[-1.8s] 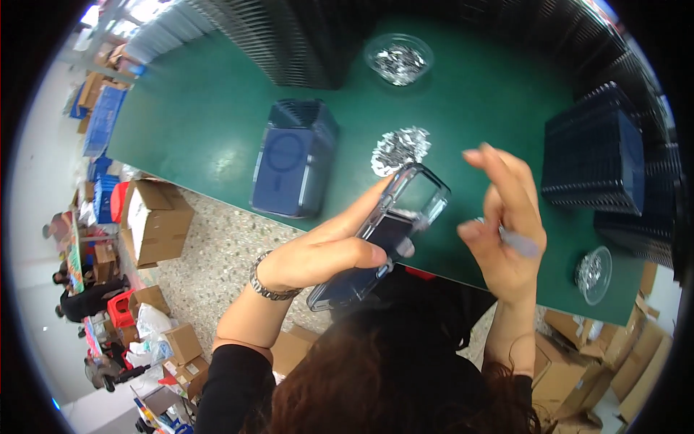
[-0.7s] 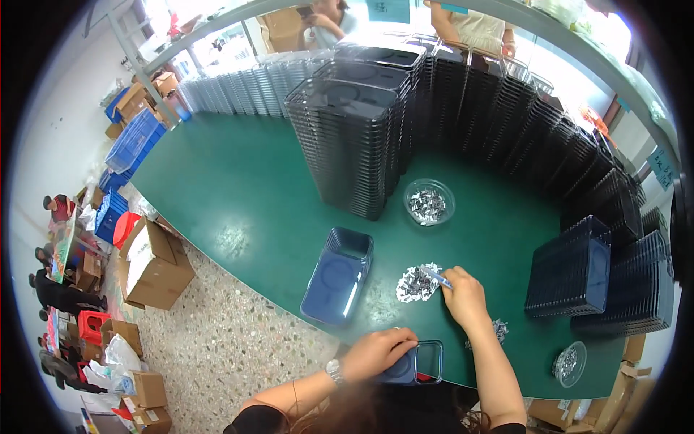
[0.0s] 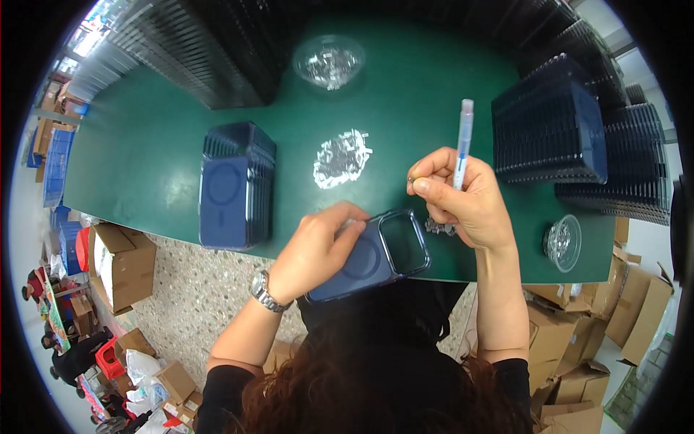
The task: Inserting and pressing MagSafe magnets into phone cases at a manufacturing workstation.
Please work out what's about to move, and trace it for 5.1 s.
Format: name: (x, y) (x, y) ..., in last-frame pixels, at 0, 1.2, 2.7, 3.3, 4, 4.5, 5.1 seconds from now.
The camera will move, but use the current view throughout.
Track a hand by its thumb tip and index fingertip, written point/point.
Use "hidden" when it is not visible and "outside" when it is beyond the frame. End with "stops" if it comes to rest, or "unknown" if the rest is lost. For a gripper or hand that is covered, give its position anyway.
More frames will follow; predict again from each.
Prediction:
blue MagSafe phone case: (363, 256) (360, 257) (372, 277) (354, 271) (378, 274) stops
pale blue pen-like pressing tool: (461, 165) (416, 211) (406, 257) (459, 278) (477, 260) (455, 267) (429, 264)
left hand: (359, 226)/(359, 221) (369, 228)/(364, 222) (383, 255)/(376, 247) (354, 240)/(361, 232) (388, 250)/(391, 247) (402, 244)/(400, 241) (400, 249)/(398, 244)
right hand: (413, 183)/(412, 177) (401, 224)/(397, 209) (419, 269)/(404, 235) (444, 270)/(449, 249) (466, 249)/(467, 244) (441, 254)/(448, 248) (421, 255)/(422, 248)

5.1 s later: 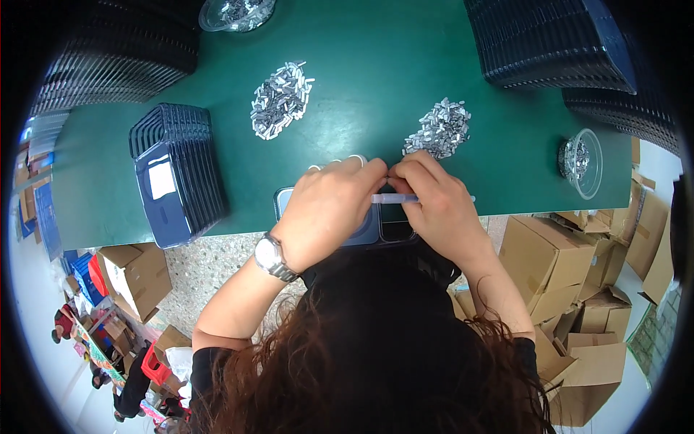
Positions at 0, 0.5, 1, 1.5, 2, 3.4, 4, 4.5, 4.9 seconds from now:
blue MagSafe phone case: (360, 220) (357, 223) (359, 222) (354, 220) (344, 223) (387, 43) stops
blue MagSafe phone case: (161, 184) (161, 184) (161, 184) (161, 184) (161, 184) (161, 184) (154, 170) (300, 203) (362, 236)
pale blue pen-like pressing tool: (414, 199) (417, 199) (414, 190) (426, 194) (454, 212) (533, 257) (452, 179) (476, 195) (493, 194)
left hand: (375, 186)/(371, 179) (376, 190)/(377, 181) (371, 189)/(375, 178) (382, 189)/(370, 182) (356, 232)/(355, 199) (314, 77)/(237, 6) (175, 153)/(120, 139) (259, 166)/(256, 130) (363, 186)/(362, 179)
right hand: (403, 189)/(402, 180) (400, 206)/(396, 162) (403, 191)/(409, 193) (410, 195)/(408, 184) (423, 212)/(409, 190) (506, 247)/(514, 211) (447, 178)/(446, 172) (452, 191)/(458, 191) (461, 197)/(465, 194)

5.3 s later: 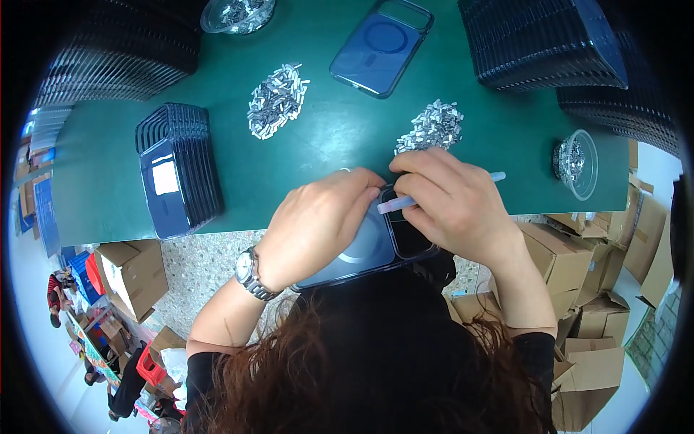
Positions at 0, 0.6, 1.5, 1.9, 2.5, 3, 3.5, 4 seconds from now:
blue MagSafe phone case: (382, 46) (382, 46) (382, 46) (382, 46) (382, 46) (382, 46) (382, 46) (400, 56)
blue MagSafe phone case: (358, 239) (364, 236) (358, 240) (352, 232) (134, 244) (227, 298) (282, 267) (240, 256)
blue MagSafe phone case: (164, 179) (164, 179) (164, 179) (164, 179) (164, 179) (249, 211) (348, 187) (356, 188)
stack of blue phone cases: (180, 170) (180, 170) (180, 170) (180, 170) (180, 170) (263, 210) (353, 188) (356, 185)
pale blue pen-like pressing tool: (428, 194) (420, 190) (450, 201) (435, 197) (256, 183) (361, 197) (451, 174) (405, 0)
left hand: (368, 192)/(371, 186) (379, 194)/(378, 185) (375, 204)/(376, 195) (357, 200)/(362, 186) (119, 210)/(136, 206) (226, 265)/(246, 275) (300, 239)/(316, 248) (227, 222)/(246, 221)
right hand: (409, 201)/(414, 191) (405, 196)/(415, 187) (418, 212)/(398, 182) (402, 203)/(391, 182) (211, 167)/(210, 144) (311, 191)/(294, 174) (408, 165)/(389, 157) (416, 4)/(416, 3)

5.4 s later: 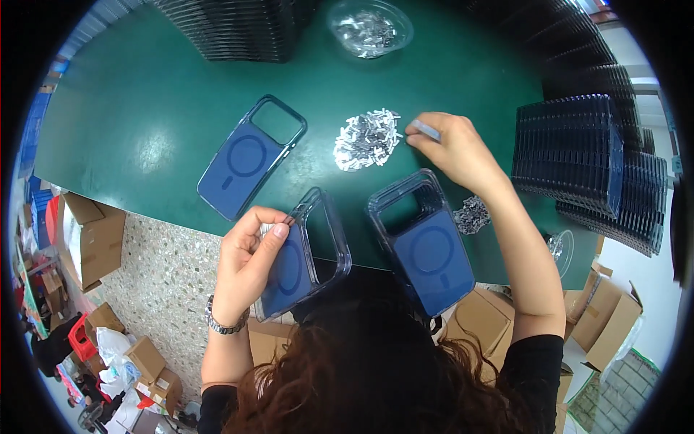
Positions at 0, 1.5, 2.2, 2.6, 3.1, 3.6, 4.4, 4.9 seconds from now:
blue MagSafe phone case: (300, 258) (405, 255) (418, 250) (412, 243) (416, 241) (387, 165) (254, 146) (254, 161)
blue MagSafe phone case: (424, 245) (424, 245) (424, 245) (424, 245) (424, 245) (424, 245) (403, 245) (405, 245)
stack of blue phone cases: (421, 241) (421, 241) (421, 241) (421, 241) (421, 241) (421, 241) (403, 245) (411, 247)
pale blue pen-like pressing tool: (430, 132) (472, 201) (476, 201) (473, 201) (495, 202) (500, 140) (468, 287) (465, 286)
left hand: (281, 225)/(287, 220) (410, 197)/(415, 189) (426, 193)/(431, 185) (408, 192)/(424, 179) (408, 183)/(415, 170) (338, 193)/(344, 131) (266, 175)/(227, 117) (402, 297)/(362, 227)
right hand: (416, 137)/(416, 132) (453, 201)/(452, 185) (465, 197)/(468, 187) (460, 204)/(461, 181) (449, 193)/(449, 176) (487, 143)/(502, 106) (444, 295)/(452, 257) (437, 311)/(453, 256)

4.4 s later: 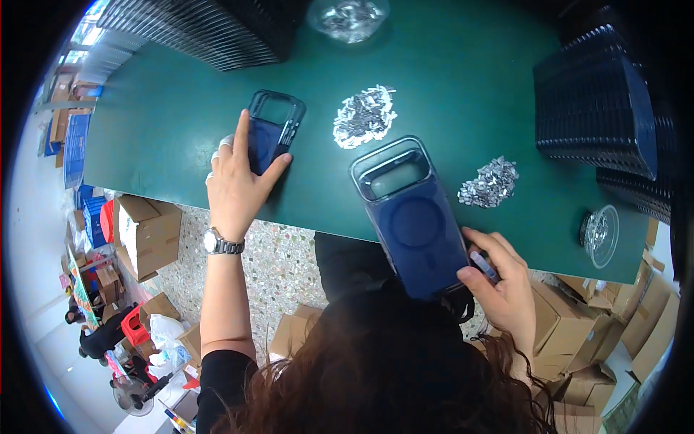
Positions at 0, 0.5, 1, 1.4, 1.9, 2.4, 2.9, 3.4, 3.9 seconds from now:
blue MagSafe phone case: (410, 218) (415, 219) (427, 197) (437, 189) (413, 273) (431, 296) (410, 266) (412, 249) (399, 245)
stack of blue phone cases: (409, 218) (415, 219) (425, 199) (423, 189) stops
pale blue pen-like pressing tool: (485, 267) (479, 265) (441, 277) (454, 274) (529, 295) (481, 313) (529, 173) (489, 214) (469, 178)
left hand: (285, 161)/(245, 115) (400, 271)/(368, 201) (404, 204)/(388, 156) (418, 221)/(409, 116) (341, 356)/(394, 205) (384, 286)/(428, 266) (391, 228)/(403, 215) (419, 194)/(420, 185) (422, 188)/(408, 182)
right hand: (455, 274)/(468, 232) (443, 291)/(467, 231) (405, 314)/(439, 231) (424, 295)/(450, 231) (474, 278)/(486, 261) (447, 286)/(454, 259) (519, 166)/(520, 162) (484, 206)/(482, 192) (458, 186)/(467, 174)

